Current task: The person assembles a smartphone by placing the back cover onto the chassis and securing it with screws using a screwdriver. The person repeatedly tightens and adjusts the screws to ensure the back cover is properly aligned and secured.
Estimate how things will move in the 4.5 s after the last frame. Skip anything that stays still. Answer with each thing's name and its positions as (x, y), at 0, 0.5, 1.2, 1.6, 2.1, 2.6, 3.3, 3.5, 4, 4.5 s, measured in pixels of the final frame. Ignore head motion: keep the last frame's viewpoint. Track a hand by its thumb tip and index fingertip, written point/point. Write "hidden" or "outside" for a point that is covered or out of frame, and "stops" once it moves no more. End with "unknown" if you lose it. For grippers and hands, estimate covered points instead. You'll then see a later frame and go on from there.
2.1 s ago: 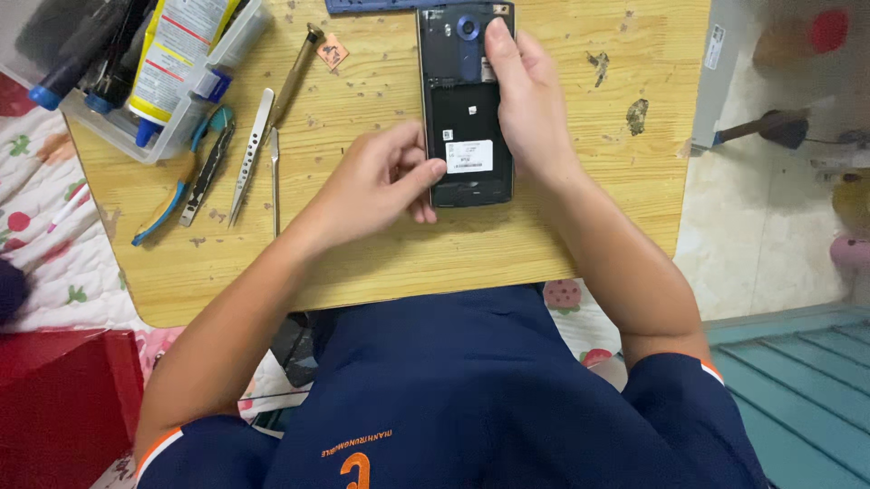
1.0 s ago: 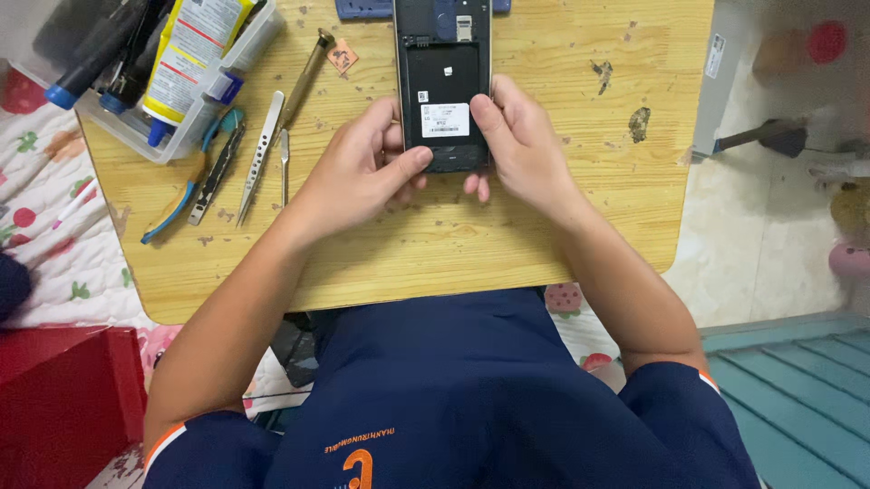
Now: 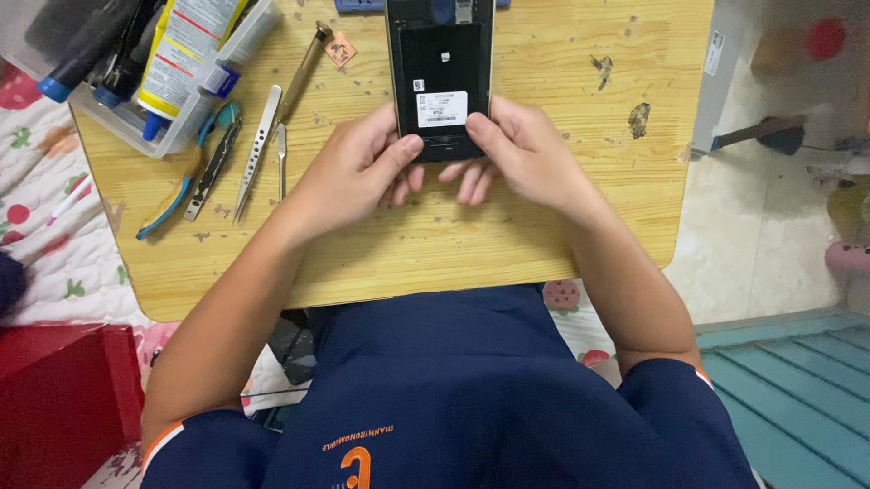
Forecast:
black smartphone with open back: (440, 60) (447, 82) (449, 154) (449, 168) (447, 150) (428, 65) (458, 95) (463, 100) (473, 115) (461, 128)
left hand: (420, 142)/(431, 139) (423, 154)/(428, 173) (419, 132)/(421, 139) (422, 136)/(431, 126) (401, 105)/(405, 122) (351, 71)/(346, 85) (375, 88)/(378, 77) (376, 85)/(370, 111) (407, 134)/(417, 136) (402, 115)/(414, 124)
right hand: (468, 119)/(450, 128) (481, 98)/(480, 122) (467, 98)/(458, 125) (465, 98)/(448, 120) (465, 101)/(443, 111) (507, 87)/(492, 84) (532, 59)/(513, 52) (529, 64)/(506, 59) (540, 52)/(519, 49) (437, 179)/(478, 37)

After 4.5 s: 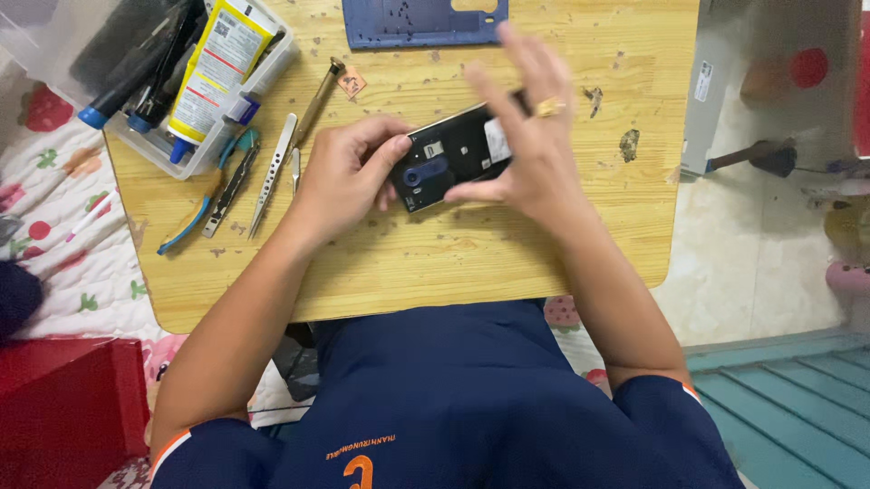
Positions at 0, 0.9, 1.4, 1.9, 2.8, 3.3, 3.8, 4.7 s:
bronze precision screwdriver: (315, 106) (320, 99) (335, 14) (363, 44) (407, 92) (409, 93) (427, 115) hidden
left hand: (407, 139)/(419, 146) (323, 106)/(305, 112) (348, 19)/(334, 24) unknown
right hand: (439, 197)/(477, 69) (428, 194)/(444, 111) (436, 191)/(447, 115) (438, 176)/(453, 105) (444, 133)/(457, 138) (445, 132)/(462, 138) (445, 138)/(455, 124) (430, 189)/(455, 111)

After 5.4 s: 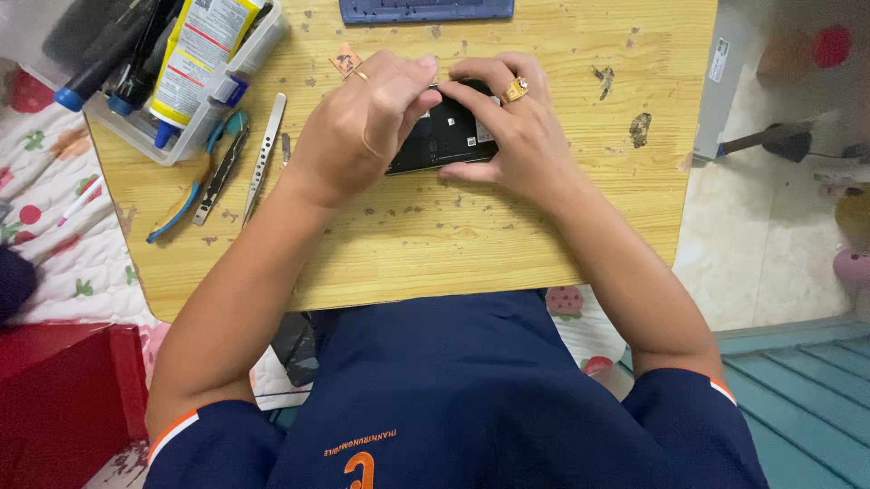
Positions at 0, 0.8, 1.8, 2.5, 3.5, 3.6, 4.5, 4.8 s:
bronze precision screwdriver: hidden hidden hidden hidden hidden hidden (411, 63) (429, 80)
left hand: (428, 92)/(426, 70) (436, 76)/(462, 61) (430, 71)/(458, 51) (443, 75)/(463, 51) unknown
right hand: (434, 172)/(441, 84) (432, 172)/(440, 90) (431, 168)/(437, 88) (431, 167)/(440, 89) (433, 172)/(443, 92) (433, 163)/(449, 87) (451, 115)/(464, 122) (451, 115)/(465, 122)

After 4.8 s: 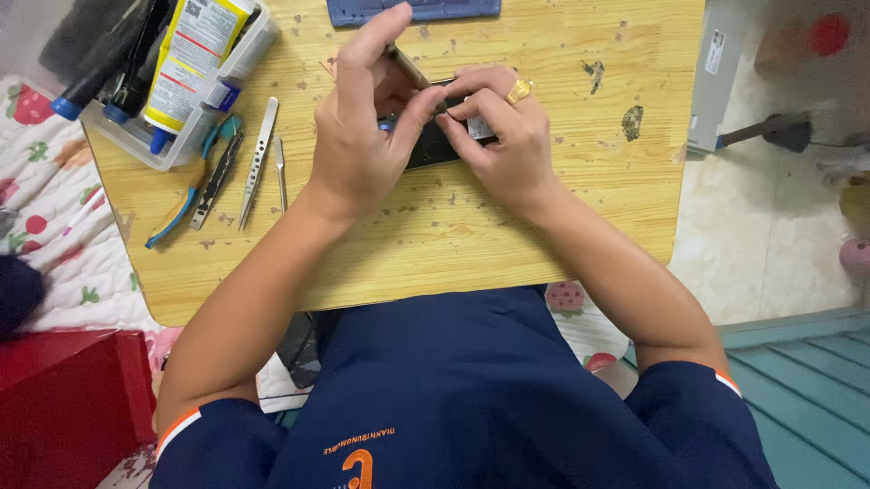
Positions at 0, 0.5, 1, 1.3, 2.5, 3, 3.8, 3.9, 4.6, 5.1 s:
bronze precision screwdriver: (415, 77) (371, 47) (357, 46) (360, 45) (379, 59) (378, 67) (375, 56) (359, 34) (371, 56) (380, 73)
left hand: (432, 85)/(397, 16) (389, 62)/(360, 19) (371, 59)/(347, 16) (374, 58)/(351, 18) (378, 51)/(377, 24) (374, 53)/(388, 36) (377, 63)/(376, 27) (368, 47)/(344, 19) unknown
right hand: (439, 113)/(454, 119) (420, 177)/(433, 78) (425, 162)/(447, 74) (424, 163)/(447, 76) (430, 161)/(450, 71) (429, 161)/(452, 70) (430, 160)/(450, 69) (429, 161)/(450, 70) (433, 159)/(449, 64) (424, 129)/(434, 105)

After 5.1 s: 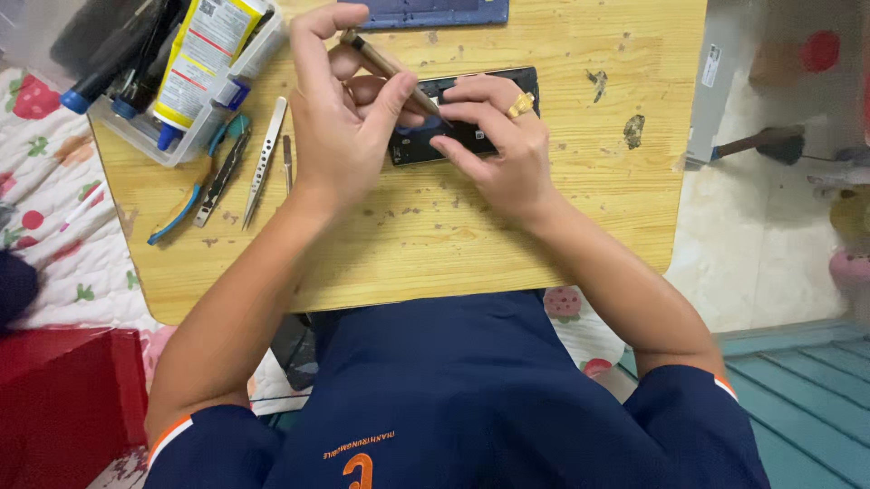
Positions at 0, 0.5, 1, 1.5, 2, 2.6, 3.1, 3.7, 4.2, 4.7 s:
bronze precision screwdriver: (394, 76) (398, 77) (395, 75) (362, 53) (376, 61) (391, 63) (388, 63) (389, 61) hidden hidden
left hand: (409, 72)/(363, 25) (413, 79)/(370, 32) (414, 90)/(368, 37) (379, 63)/(348, 31) (385, 69)/(364, 41) (390, 67)/(397, 42) (388, 67)/(394, 42) (400, 71)/(389, 40) unknown
right hand: (433, 133)/(443, 109) (443, 121)/(455, 124) (429, 140)/(451, 106) (427, 161)/(449, 81) (426, 160)/(449, 81) (427, 162)/(448, 81) (427, 163)/(449, 82) (430, 162)/(449, 81) (432, 163)/(451, 83) (433, 153)/(455, 79)

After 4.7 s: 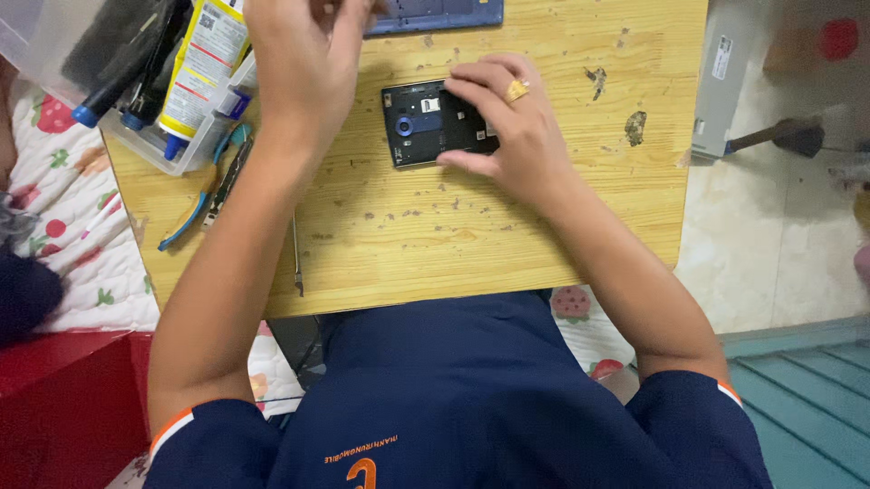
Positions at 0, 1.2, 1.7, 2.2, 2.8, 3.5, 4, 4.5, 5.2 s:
bronze precision screwdriver: hidden (403, 80) (407, 83) (409, 87) (410, 89) (410, 89) (393, 83) (409, 97) (414, 93)
left hand: outside/(370, 13) (420, 80)/(389, 59) (427, 87)/(392, 64) (434, 93)/(399, 71) (431, 94)/(395, 71) (432, 96)/(397, 72) (406, 95)/(378, 63) (417, 103)/(410, 80) (417, 103)/(416, 83)
right hand: (431, 156)/(450, 82) (448, 118)/(463, 124) (450, 114)/(465, 123) (448, 116)/(464, 122) (446, 117)/(464, 122) (442, 121)/(465, 126) (423, 161)/(441, 84) (420, 162)/(435, 92) (421, 162)/(435, 101)

